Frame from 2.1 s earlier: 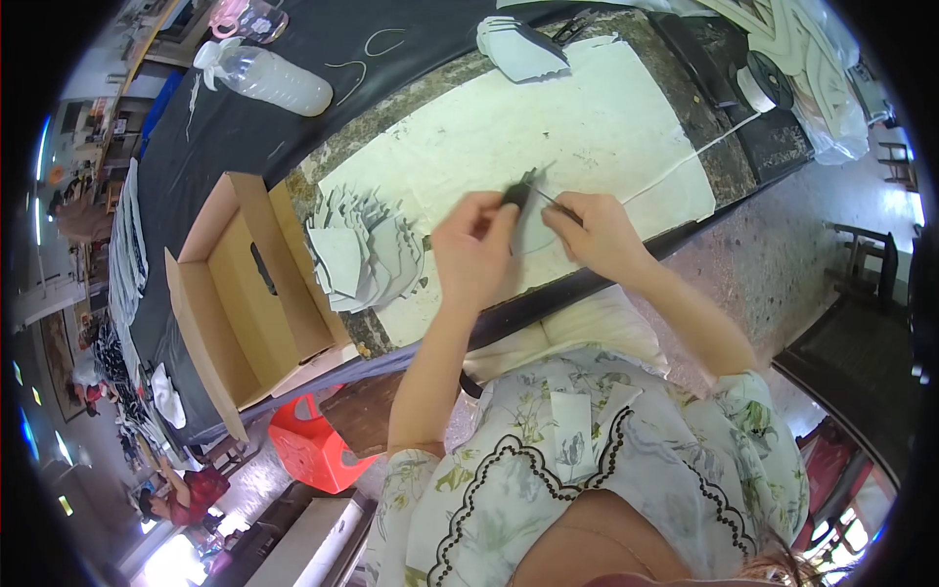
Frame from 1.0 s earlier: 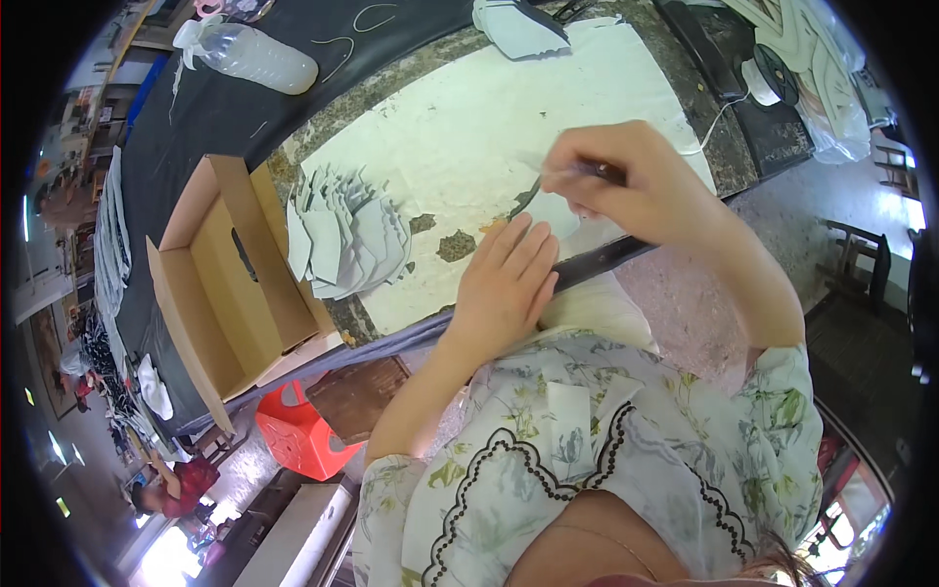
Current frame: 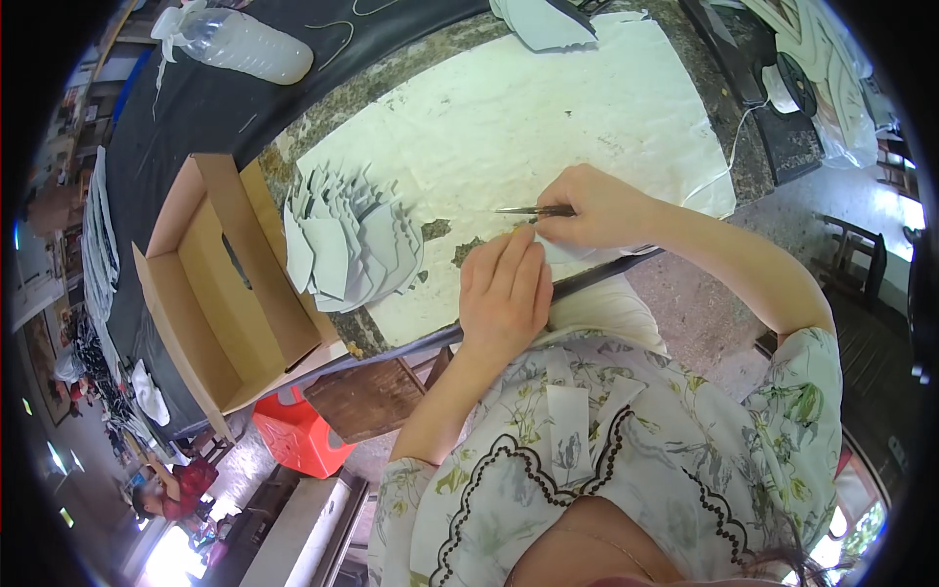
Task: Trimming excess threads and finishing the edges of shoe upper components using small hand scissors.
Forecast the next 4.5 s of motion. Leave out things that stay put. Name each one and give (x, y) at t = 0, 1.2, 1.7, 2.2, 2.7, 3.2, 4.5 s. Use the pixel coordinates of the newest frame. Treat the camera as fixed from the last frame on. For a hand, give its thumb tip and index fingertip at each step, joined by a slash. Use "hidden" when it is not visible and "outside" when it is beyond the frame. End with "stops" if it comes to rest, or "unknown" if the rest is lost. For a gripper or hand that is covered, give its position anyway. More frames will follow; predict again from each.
small black thread snips: (541, 210) (556, 192) (585, 161) (652, 95) (602, 195) (613, 176) (662, 169)
grey shoe upper piece with dark edge: (559, 251) (580, 240) (581, 226) (582, 215) (574, 216) (571, 217) hidden
thin white tape strip: (726, 164) (737, 161) (743, 148) (747, 132) (710, 180) (711, 185) (759, 149)
left hand: (541, 267)/(537, 245) (548, 267)/(556, 212) (550, 258)/(565, 203) (550, 250)/(584, 184) (542, 254)/(560, 202) (548, 259)/(562, 208) (253, 192)/(223, 176)
right hand: (548, 230)/(563, 227) (577, 196)/(587, 190) (599, 178)/(611, 175) (645, 126)/(655, 117) (598, 198)/(618, 189) (610, 186)/(627, 179) (658, 170)/(661, 157)

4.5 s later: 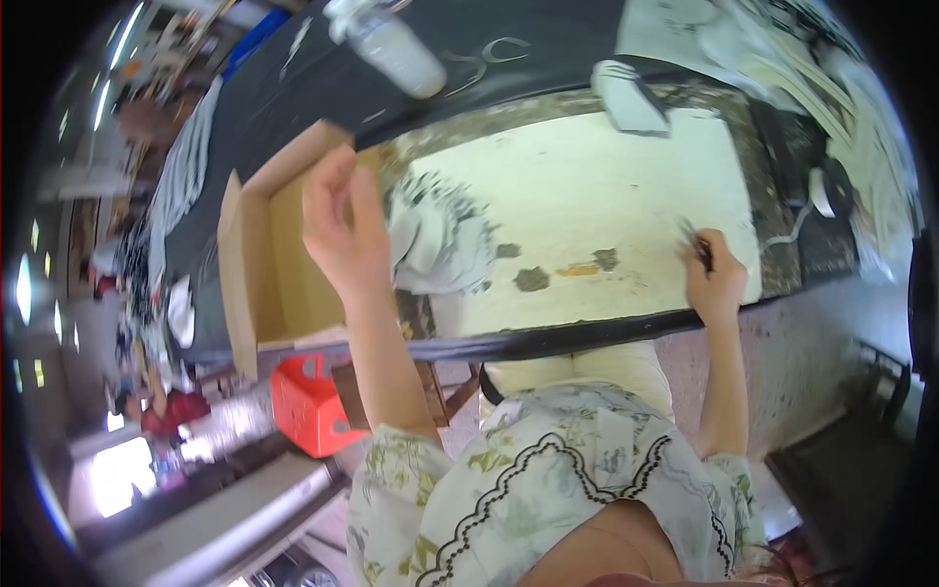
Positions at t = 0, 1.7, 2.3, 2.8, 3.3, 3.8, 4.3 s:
small black thread snips: (698, 247) (699, 238) (655, 231) (614, 269) (624, 273) (627, 266) (624, 255)
stack of grey shoe upper pieces: (631, 98) (602, 208) (577, 215) stops
grey shoe upper piece with dark edge: hidden hidden (599, 288) (605, 308) (605, 301) (614, 298) (619, 296)
thin white tape strip: (785, 238) (784, 238) (762, 236) (742, 250) (741, 256) (749, 249) (752, 247)
left hand: (373, 172)/(352, 151) (605, 227)/(592, 198) (600, 324)/(604, 310) (595, 334)/(599, 310) (590, 331)/(600, 308) (589, 324)/(597, 291) (590, 328)/(606, 284)
right hand: (696, 248)/(699, 236) (687, 239)/(691, 230) (638, 251)/(629, 255) (600, 285)/(610, 288) (611, 282)/(619, 287) (625, 278)/(632, 277) (630, 269)/(637, 267)

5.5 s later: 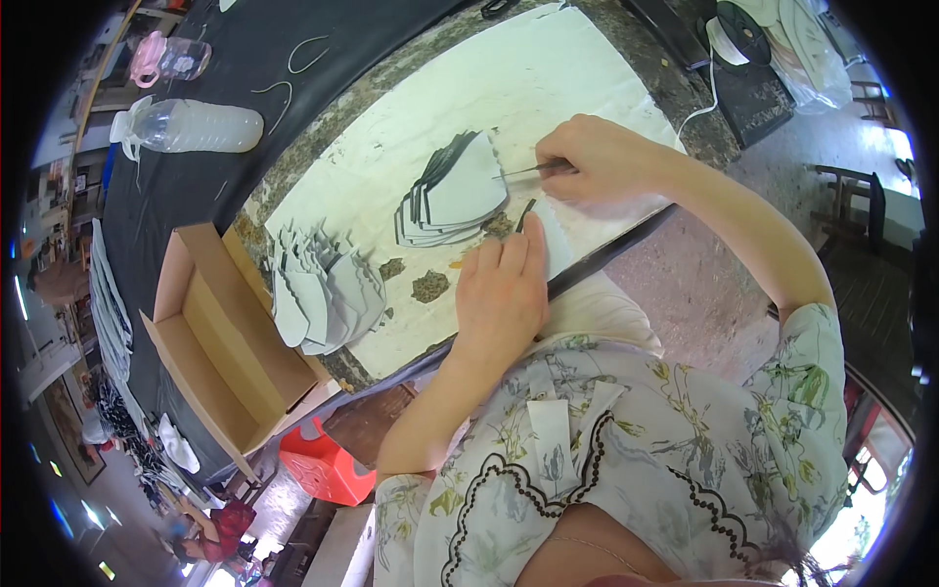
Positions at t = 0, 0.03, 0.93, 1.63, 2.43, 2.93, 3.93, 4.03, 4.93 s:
small black thread snips: (543, 167) (542, 167) (567, 186) (599, 188) (609, 166) (561, 188) (533, 215) (530, 214) (527, 182)
grey shoe upper piece with dark edge: (546, 239) (545, 239) (550, 235) (253, 307) (293, 299) stops
grey shoe upper piece with dark edge: hidden hidden hidden hidden (478, 229) (524, 249) (525, 256) (528, 256) (536, 241)
thin white tape strip: (682, 128) (681, 128) (679, 162) (697, 123) (720, 167) (709, 167) (670, 163) (668, 161) (689, 134)
left hand: (529, 275)/(531, 219) (528, 276)/(532, 219) (529, 270)/(535, 214) (282, 338)/(252, 330) (480, 244)/(476, 238) (521, 298)/(521, 277) (510, 288)/(499, 260) (511, 287)/(503, 252) (516, 288)/(516, 236)
right hand: (553, 186)/(561, 176) (553, 186)/(561, 176) (564, 194)/(590, 191) (605, 194)/(591, 175) (574, 187)/(571, 192) (538, 214)/(549, 216) (535, 229)/(549, 227) (530, 229)/(544, 224) (536, 203)/(551, 194)

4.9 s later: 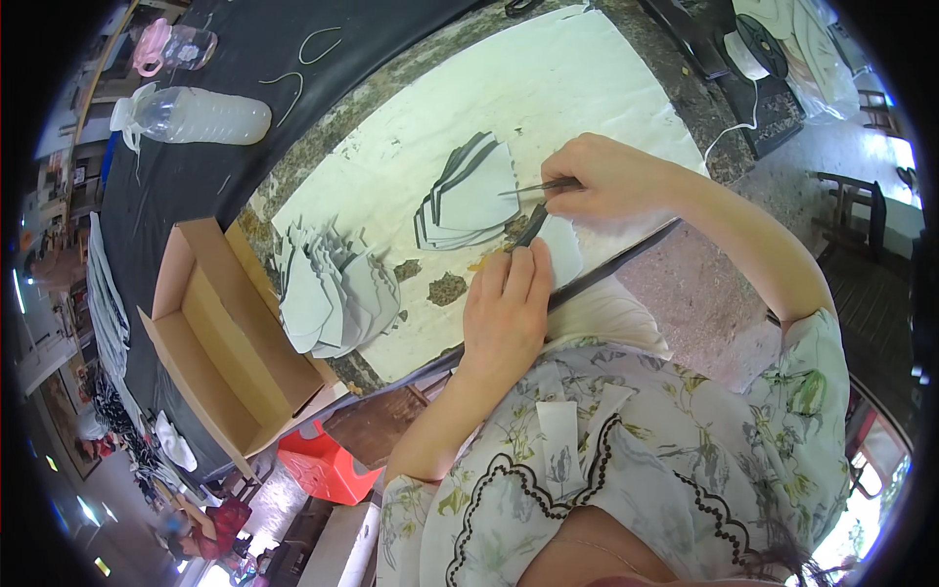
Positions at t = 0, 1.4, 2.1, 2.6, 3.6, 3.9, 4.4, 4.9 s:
small black thread snips: (549, 185) (587, 201) (588, 199) (614, 179) (597, 165) (576, 261) (596, 238) (566, 208)
grey shoe upper piece with dark edge: (556, 245) (558, 241) (558, 242) (559, 241) (554, 234) (530, 263) (306, 287) (312, 300)
grey shoe upper piece with dark edge: hidden hidden hidden hidden hidden hidden (541, 263) (558, 253)
thin white tape strip: (712, 145) (709, 183) (696, 186) (709, 173) (714, 157) (727, 134) (724, 136) (681, 142)
left hand: (533, 292)/(537, 239) (523, 282)/(546, 222) (522, 281)/(547, 223) (524, 277)/(548, 219) (553, 276)/(544, 250) (510, 255)/(508, 250) (326, 329)/(307, 311) (551, 293)/(546, 265)
right hand: (557, 207)/(572, 198) (585, 202)/(607, 201) (586, 200)/(604, 203) (597, 181)/(609, 188) (598, 173)/(601, 158) (569, 258)/(566, 245) (574, 253)/(575, 253) (551, 229)/(556, 228)

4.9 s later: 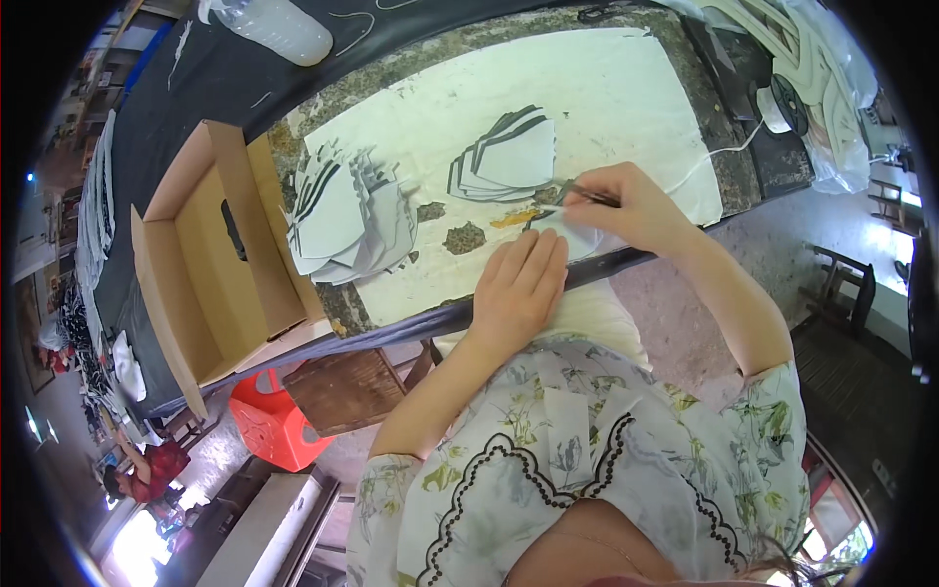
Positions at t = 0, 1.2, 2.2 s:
small black thread snips: (590, 194) (577, 197) (601, 165)
thin white tape strip: (704, 158) (710, 159) (726, 144)
left hand: (557, 272)/(561, 242) (547, 268)/(546, 224) (550, 280)/(561, 216)
right hand: (572, 209)/(576, 211) (578, 208)/(591, 203) (604, 191)/(610, 187)

